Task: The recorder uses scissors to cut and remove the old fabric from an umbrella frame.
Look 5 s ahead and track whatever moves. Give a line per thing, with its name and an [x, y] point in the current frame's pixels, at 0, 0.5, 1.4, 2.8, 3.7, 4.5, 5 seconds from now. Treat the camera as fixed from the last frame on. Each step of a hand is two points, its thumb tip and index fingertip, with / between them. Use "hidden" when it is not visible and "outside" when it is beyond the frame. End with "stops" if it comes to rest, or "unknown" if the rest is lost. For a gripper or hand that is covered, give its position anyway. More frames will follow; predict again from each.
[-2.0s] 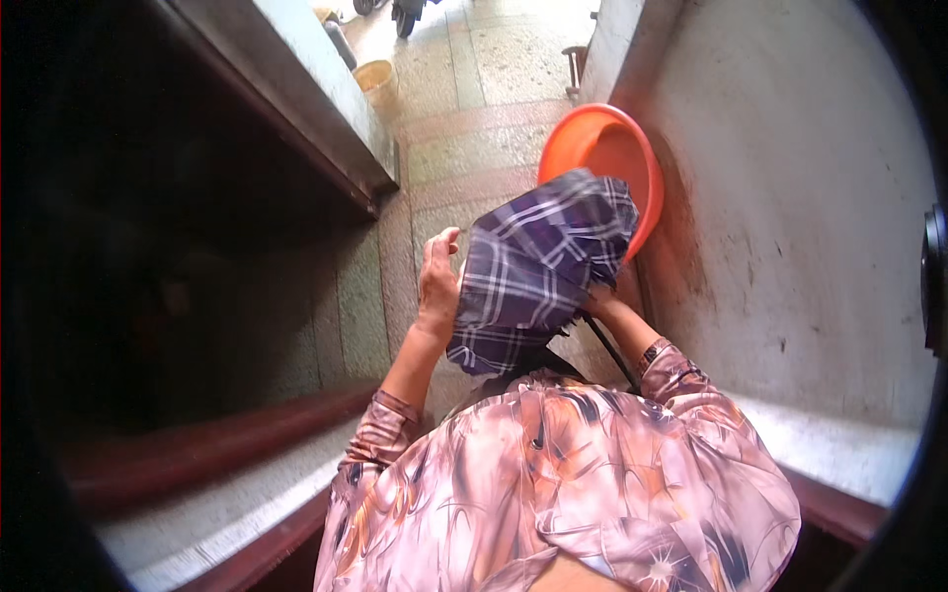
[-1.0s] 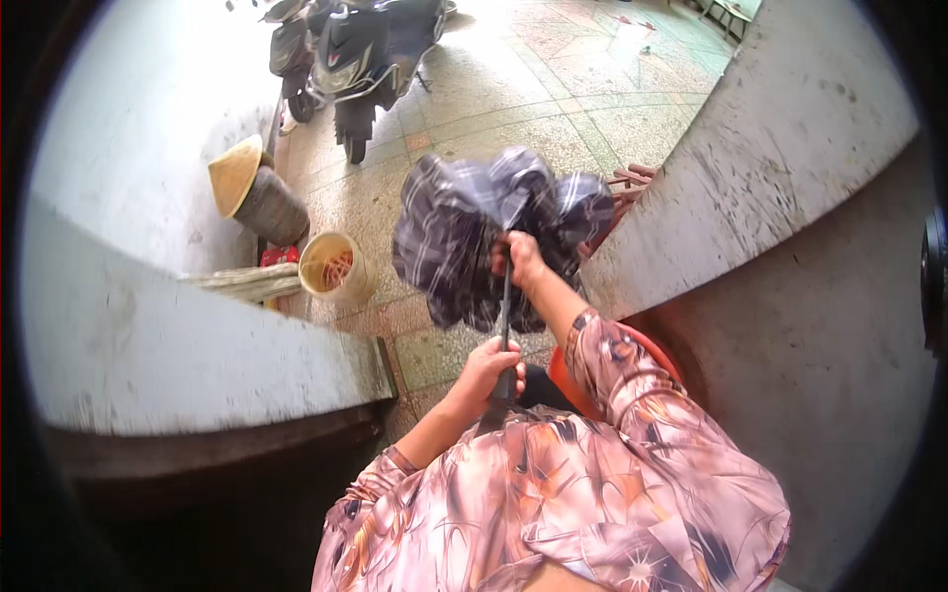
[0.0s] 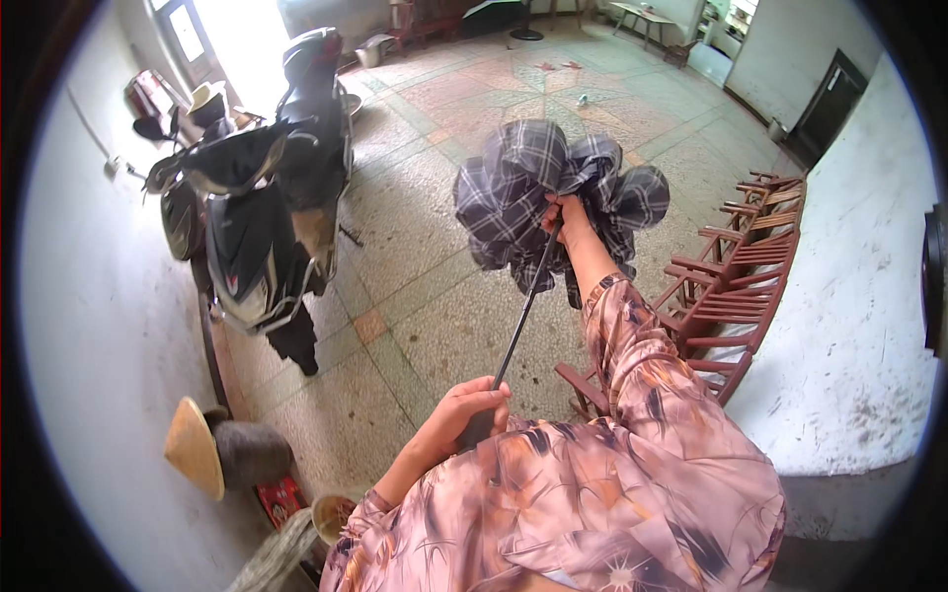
purple plaid folding umbrella: [554, 192] [644, 136] [545, 138] [559, 82] [609, 51] [616, 56] [624, 63]
left hand: [503, 392]/[509, 393] [469, 301]/[474, 305] [421, 225]/[423, 235] [517, 20]/[523, 5] [540, 14]/[545, 11] outside outside
right hand: [555, 193]/[548, 196] [637, 141]/[630, 148] [550, 144]/[543, 151] [561, 78]/[553, 81] [576, 75]/[569, 77] [560, 52]/[555, 56] [574, 59]/[570, 63]

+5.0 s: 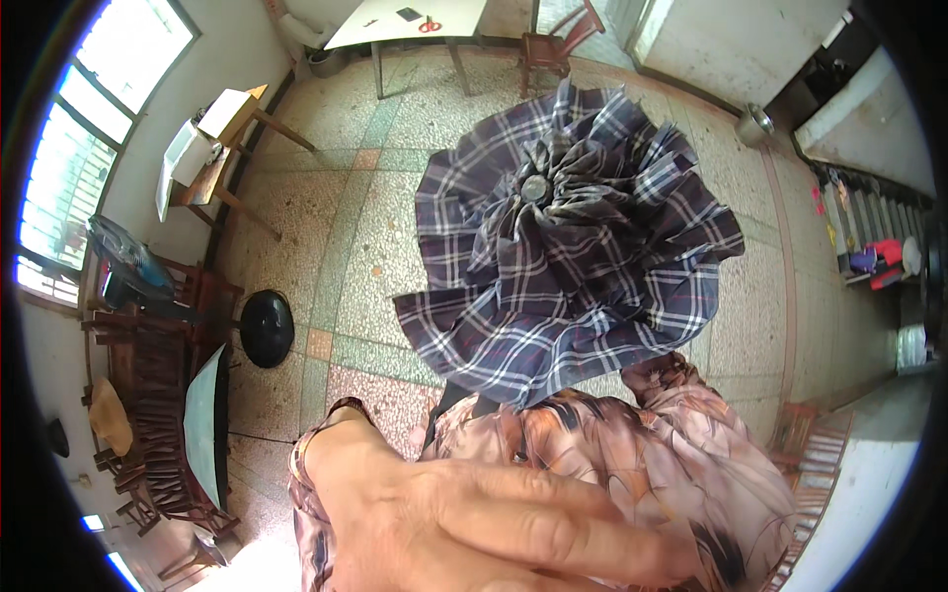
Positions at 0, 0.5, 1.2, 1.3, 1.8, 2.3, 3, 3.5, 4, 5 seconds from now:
purple plaid folding umbrella: [566, 244] [457, 157] [301, 149] [323, 124] [362, 115] [370, 146] [397, 172] [381, 198] [345, 221] [303, 348]
orange-handled scissors: [430, 24] [430, 24] [430, 24] [430, 24] [468, 13] [432, 19] [365, 68] [345, 110] [315, 146] [266, 280]
left hand: outside [389, 129]/[374, 116] [292, 159]/[274, 168] [310, 137]/[291, 147] [346, 132]/[325, 145] [343, 170]/[327, 192] [361, 255]/[363, 262] [382, 259]/[394, 279] [368, 232]/[349, 252] [289, 414]/[294, 415]
right hand: [508, 348]/[503, 349] [470, 192]/[468, 197] [435, 60]/[436, 58] [455, 35]/[458, 31] [500, 39]/[507, 40] [466, 45]/[468, 47] [407, 102]/[401, 109] [384, 141]/[379, 146] [357, 169]/[354, 174] [324, 276]/[323, 278]

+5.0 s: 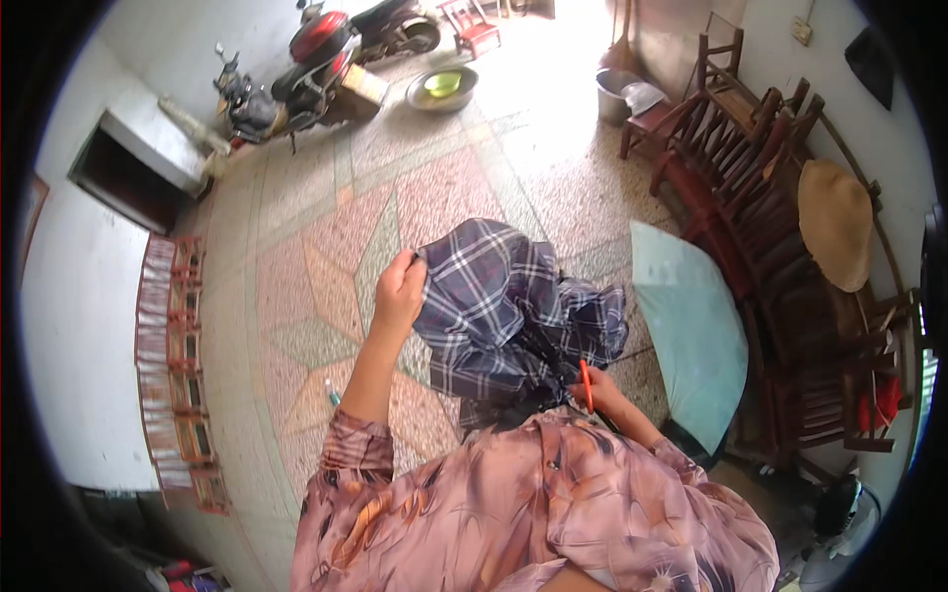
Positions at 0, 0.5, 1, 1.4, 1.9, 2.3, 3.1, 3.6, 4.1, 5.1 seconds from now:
purple plaid folding umbrella: [507, 318] [489, 224] [511, 109] [520, 66] [515, 37] outside [649, 24] [669, 72] [609, 114] [548, 121]
orange-handled scissors: [585, 376] [580, 308] [581, 192] [542, 83] [581, 44] [566, 5] [679, 42] [690, 79] [633, 126] [558, 125]
left hand: [420, 263]/[423, 262] [417, 142]/[423, 139] [475, 61]/[480, 60] [514, 39]/[517, 39] [490, 24]/[489, 26] outside [647, 38]/[653, 41] [677, 98]/[687, 98] [600, 120]/[604, 121] [539, 124]/[540, 126]
right hand: [567, 389]/[573, 382] [563, 315]/[570, 310] [570, 181]/[578, 174] [525, 69]/[531, 62] [561, 28]/[563, 30] outside [668, 26]/[671, 33] [690, 76]/[695, 82] [628, 113]/[627, 117] [551, 122]/[549, 127]

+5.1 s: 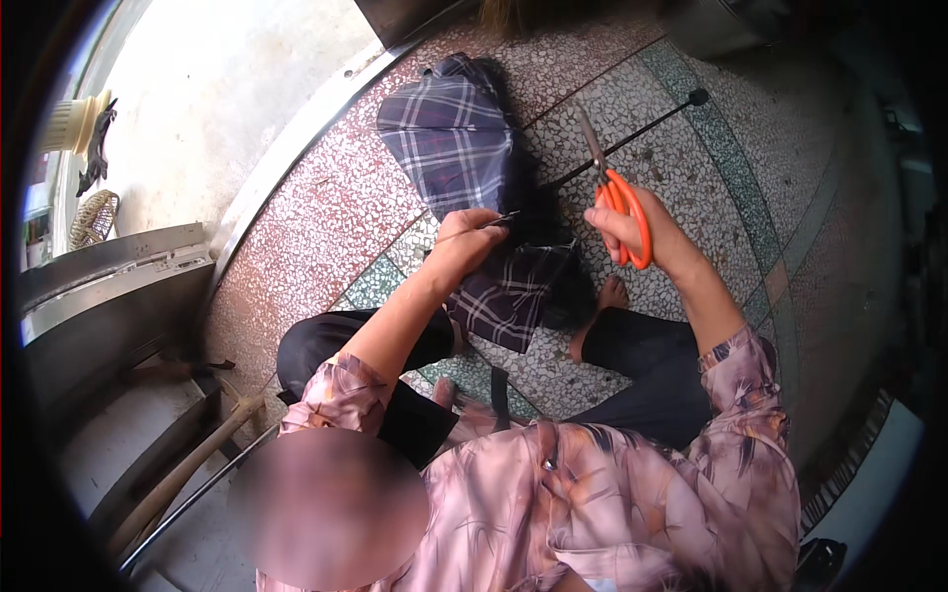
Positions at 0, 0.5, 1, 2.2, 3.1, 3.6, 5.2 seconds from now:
purple plaid folding umbrella: [481, 192] [503, 215] [507, 200] [491, 210] [470, 211] [474, 210] [450, 322]
orange-handled scissors: [610, 185] [585, 306] [570, 277] [564, 281] [534, 275] [534, 271] [556, 235]
left hand: [505, 230]/[501, 223] [501, 248]/[501, 238] [495, 220]/[498, 211] [484, 230]/[488, 227] [472, 234]/[475, 230] [480, 239]/[482, 237] [442, 410]/[434, 398]
right hand: [590, 214]/[602, 224] [594, 314]/[605, 294] [577, 287]/[576, 262] [571, 306]/[559, 284] [545, 288]/[539, 277] [541, 283]/[537, 265] [521, 254]/[537, 221]

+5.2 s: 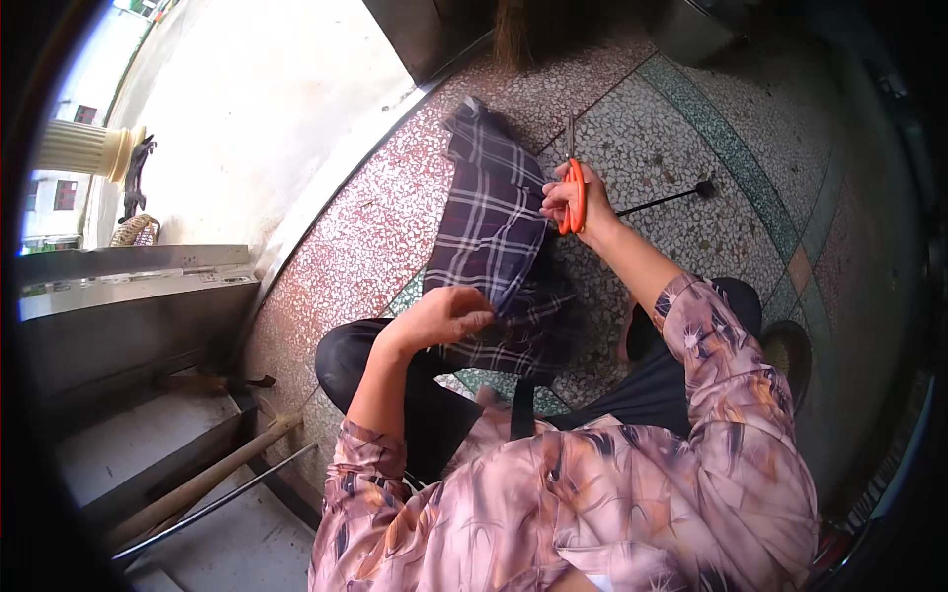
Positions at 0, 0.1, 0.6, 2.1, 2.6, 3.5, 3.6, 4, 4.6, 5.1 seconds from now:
purple plaid folding umbrella: [496, 244] [490, 248] [487, 231] [458, 344] [478, 319] [474, 326] [472, 326] [470, 319] [460, 315] [446, 301]
orange-handled scissors: [573, 178] [548, 192] [542, 215] [481, 343] [490, 352] [530, 322] [543, 314] [531, 301] [521, 316] [502, 372]
left hand: [491, 316]/[483, 315] [452, 277]/[434, 279] [457, 200]/[450, 206] [435, 361]/[435, 353] [446, 354]/[444, 345] [513, 358]/[518, 346] [511, 355]/[517, 347] [509, 359]/[513, 349] [485, 330]/[485, 328] [454, 316]/[460, 310]
right hand: [548, 191]/[558, 171] [531, 215]/[535, 192] [537, 236]/[535, 217] [468, 359]/[471, 329] [481, 354]/[486, 338] [504, 331]/[513, 317] [513, 321]/[521, 308] [504, 308]/[512, 293] [490, 316]/[503, 299] [491, 384]/[499, 378]

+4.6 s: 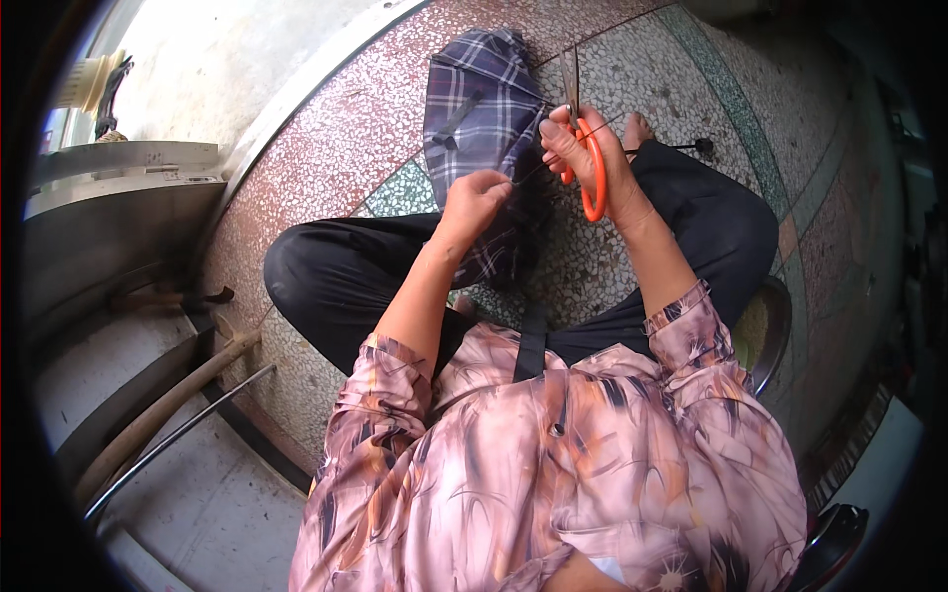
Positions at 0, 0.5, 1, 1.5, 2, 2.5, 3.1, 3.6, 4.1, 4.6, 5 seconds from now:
purple plaid folding umbrella: [486, 151] [462, 144] [456, 145] [459, 141] [496, 178] [488, 217] [480, 224] [501, 222] [500, 234] [487, 233] [497, 214]
orange-handled scissors: [581, 139] [533, 231] [521, 218] [521, 209] [596, 160] [546, 211] [547, 248] [567, 201] [537, 233] [589, 193] [584, 188]
left hand: [507, 186]/[505, 186] [471, 162]/[478, 158] [469, 164]/[474, 163] [466, 164]/[466, 165] [485, 258]/[480, 251] [452, 260]/[453, 256] [414, 232]/[416, 228] [458, 264]/[458, 261] [477, 247]/[455, 231] [400, 241]/[401, 251] [559, 257]/[555, 219]
right hand: [545, 130]/[554, 122] [518, 246]/[526, 242] [514, 231]/[525, 224] [515, 215]/[520, 210] [579, 159]/[586, 138] [524, 224]/[524, 210] [532, 236]/[529, 209] [552, 189]/[564, 155] [526, 228]/[529, 201] [558, 203]/[566, 186] [549, 199]/[557, 181]

